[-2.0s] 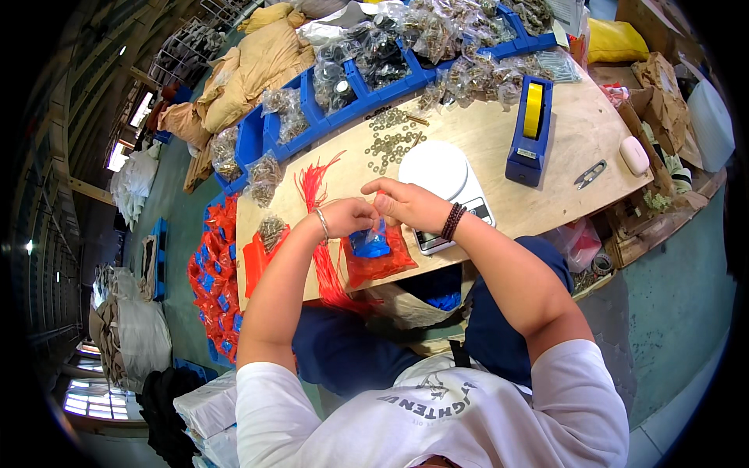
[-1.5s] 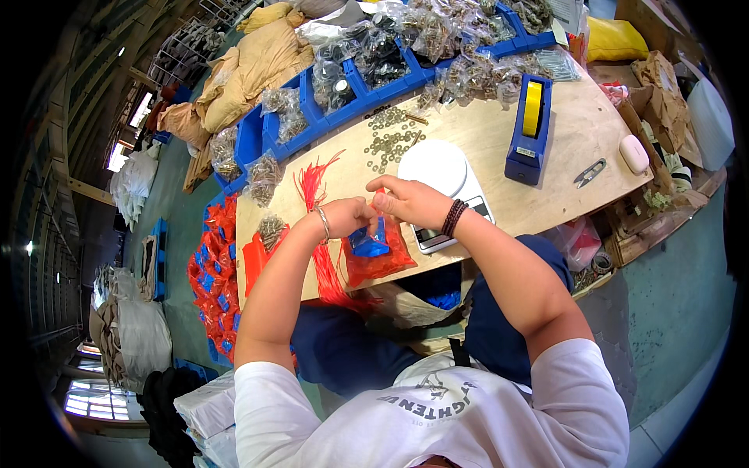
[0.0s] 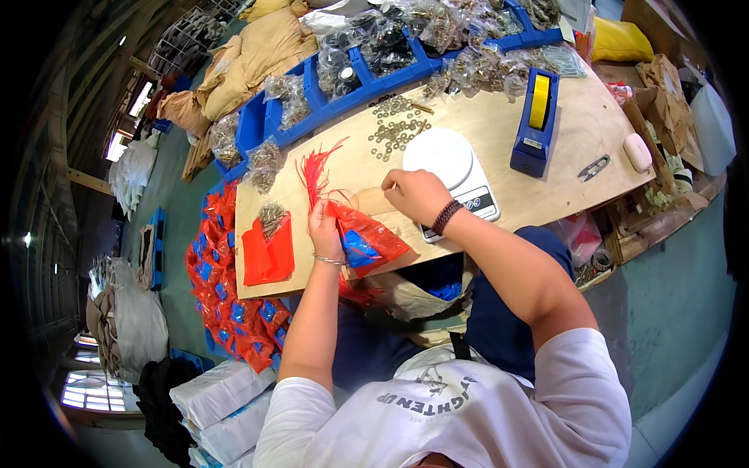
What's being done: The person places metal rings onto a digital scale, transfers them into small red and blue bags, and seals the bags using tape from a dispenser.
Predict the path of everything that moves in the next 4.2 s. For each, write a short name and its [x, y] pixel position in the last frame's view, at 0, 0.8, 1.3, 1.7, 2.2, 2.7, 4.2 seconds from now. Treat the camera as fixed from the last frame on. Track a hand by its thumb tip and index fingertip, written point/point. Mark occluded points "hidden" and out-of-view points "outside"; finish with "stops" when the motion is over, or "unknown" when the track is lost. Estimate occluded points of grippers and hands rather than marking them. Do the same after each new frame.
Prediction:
filled red plastic bag: [367, 240] [363, 238] [373, 223] stops
small blue packet: [358, 249] [367, 248] [373, 218] [372, 216] [377, 214] [380, 212] [369, 219]
left hand: [330, 202]/[335, 207] [340, 203]/[344, 205] [352, 207]/[352, 197] [386, 237]/[382, 219] [391, 229]/[386, 212] [394, 223]/[389, 213] [364, 234]/[364, 224]
right hand: [391, 194]/[389, 193] [367, 230]/[377, 218] [387, 171]/[387, 171] [466, 154]/[474, 158] [547, 143]/[550, 159] [571, 128]/[569, 126] [412, 196]/[423, 199]

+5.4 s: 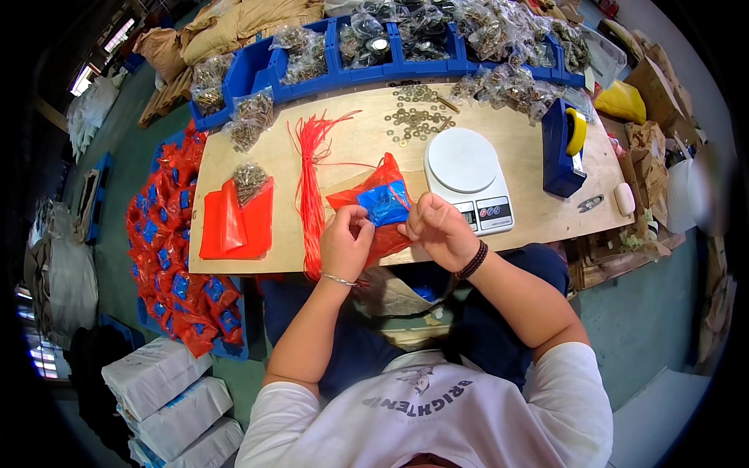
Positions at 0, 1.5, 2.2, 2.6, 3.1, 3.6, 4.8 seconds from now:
left hand: [370, 225]/[363, 215] [365, 223]/[375, 215] [367, 221]/[376, 213] [370, 222]/[379, 211] [371, 219]/[379, 207] [375, 221]/[381, 208] [380, 241]/[371, 235]
right hand: [425, 207]/[427, 216] [445, 187]/[447, 196] [413, 214]/[417, 221] [392, 248]/[397, 243] [391, 268]/[392, 263] [388, 277]/[390, 273] [415, 215]/[420, 215]

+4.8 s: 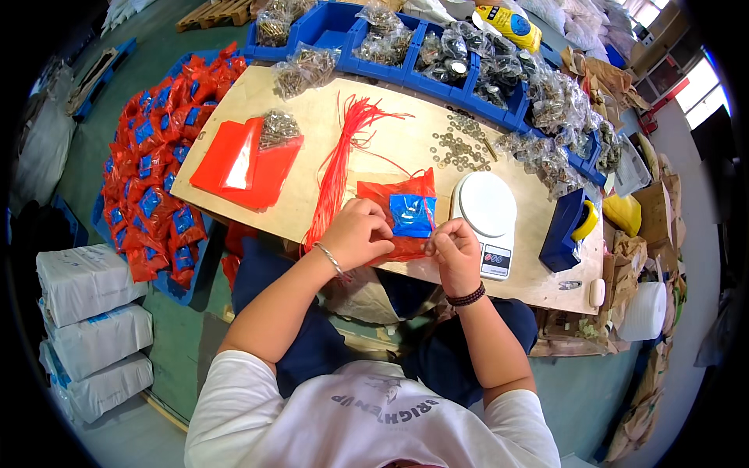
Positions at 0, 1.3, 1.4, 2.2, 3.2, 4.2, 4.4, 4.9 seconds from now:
small blue packet: [412, 216] [412, 216] [412, 216] [412, 216] [413, 209] [420, 208] [425, 207] [414, 212]
left hand: [388, 245]/[383, 236] [383, 223]/[375, 203] [382, 223]/[375, 203] [397, 225]/[383, 188] [402, 213]/[399, 185] [411, 215]/[404, 185] [413, 215]/[406, 185] [405, 214]/[393, 177]
right hand: [437, 235]/[440, 236] [410, 253]/[411, 247] [413, 252]/[413, 246] [437, 246]/[439, 247] [585, 247]/[588, 241] [564, 267]/[558, 268] [552, 255]/[549, 263] [513, 197]/[514, 211]

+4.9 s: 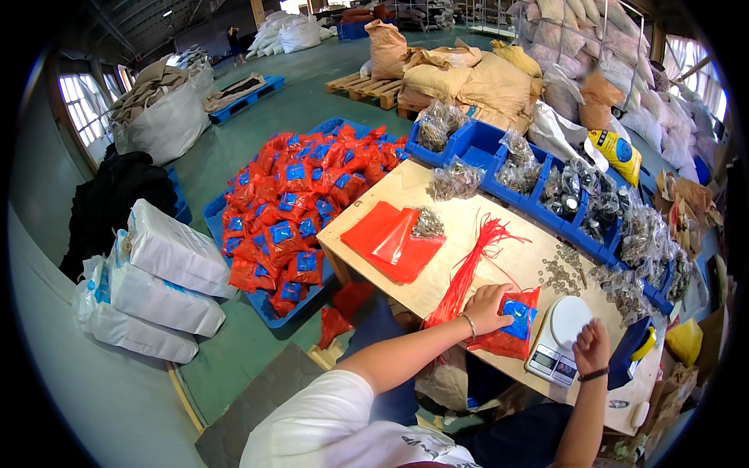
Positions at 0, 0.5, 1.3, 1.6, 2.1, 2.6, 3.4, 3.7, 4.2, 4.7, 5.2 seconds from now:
small blue packet: [517, 319] [515, 318] [513, 322] [512, 322] [511, 322] [507, 321] [504, 328] [504, 332] [496, 332] [498, 339] [504, 328]
left hand: [510, 319]/[509, 288] [508, 297]/[512, 273] [508, 307]/[499, 305] [509, 309]/[501, 306] [512, 312]/[521, 307] [507, 304]/[501, 292] [524, 295]/[520, 297] [517, 295]/[511, 297] [520, 295]/[514, 296] [526, 306]/[522, 307] [517, 295]/[527, 289]
right hand: [596, 320]/[594, 332] [577, 307]/[572, 318] [534, 310]/[535, 320] [529, 310]/[533, 319] [528, 310]/[530, 317] [529, 313]/[533, 317] [521, 323]/[524, 325] [518, 327]/[520, 322] [505, 319]/[497, 314] [507, 317]/[503, 312] [535, 303]/[539, 297]

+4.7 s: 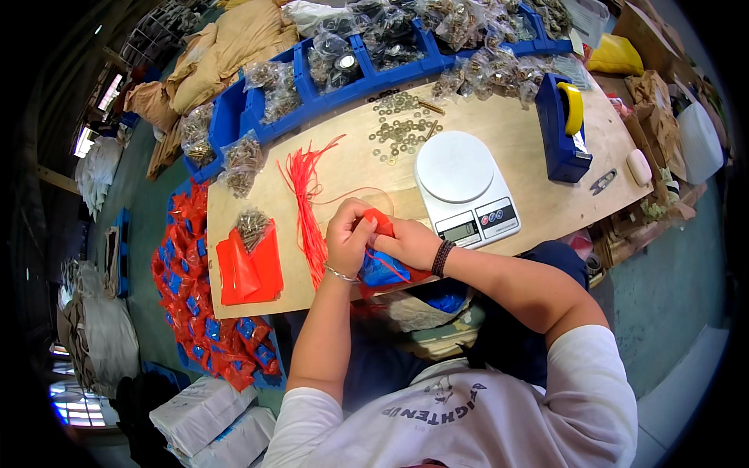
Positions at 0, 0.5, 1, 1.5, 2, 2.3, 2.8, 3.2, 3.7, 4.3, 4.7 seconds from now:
filled red plastic bag: [384, 252] [388, 250] [388, 244] [376, 246] [372, 242] [373, 246] [378, 244] [383, 239] [402, 254] [411, 281] [411, 281]
small blue packet: [382, 269] [383, 248] [384, 239] [376, 239] [375, 238] [375, 242] [383, 239] [390, 235] [410, 278] [402, 306] [402, 308]
thin red plastic strip: hidden hidden hidden hidden [343, 201] [347, 207] [353, 215] [358, 221] [364, 229] [350, 247] [353, 248]
left hand: [374, 216]/[373, 220] [361, 210]/[366, 193] [368, 215]/[372, 212] [355, 220]/[354, 214] [320, 202]/[326, 200] [332, 207]/[338, 207] [340, 234]/[333, 224] [361, 237]/[348, 218] [372, 272]/[369, 274] [365, 305]/[364, 306] [368, 305]/[364, 305]
right hand: [370, 240]/[373, 232] [384, 200]/[393, 180] [395, 195]/[390, 188] [391, 241]/[373, 210] [396, 241]/[374, 209] [396, 244]/[375, 212] [412, 260]/[391, 207] [410, 246]/[402, 204] [417, 244]/[404, 215] [387, 241]/[377, 244] [391, 210]/[371, 207]

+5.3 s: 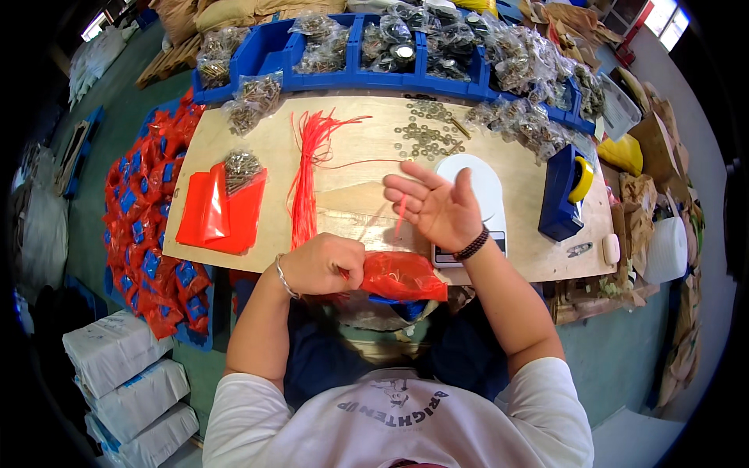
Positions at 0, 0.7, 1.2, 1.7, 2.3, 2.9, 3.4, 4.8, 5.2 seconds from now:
filled red plastic bag: [400, 276] [386, 230] [388, 231] [387, 230] [387, 228] [382, 227] [375, 226] [461, 187] [461, 187]
small blue packet: [389, 300] [397, 238] [398, 239] [397, 238] [397, 223] [393, 225] [384, 221] [473, 176] [473, 176]
thin red plastic strip: [401, 212] [478, 188] [478, 188] [478, 188] [478, 188] [478, 188] [478, 188] hidden hidden
left hand: [353, 286]/[349, 285] [352, 214]/[355, 195] [367, 209]/[368, 203] [368, 206]/[368, 202] [350, 201]/[329, 182] [372, 221]/[348, 183] [354, 212]/[337, 187] [391, 188]/[410, 193] [393, 184]/[413, 192]
right hand: [473, 164]/[402, 166] [409, 219]/[418, 175] [409, 219]/[419, 174] [408, 223]/[422, 175] [419, 237]/[431, 184] [399, 259]/[405, 201] [401, 265]/[391, 203] [496, 164]/[505, 147] [498, 161]/[504, 147]

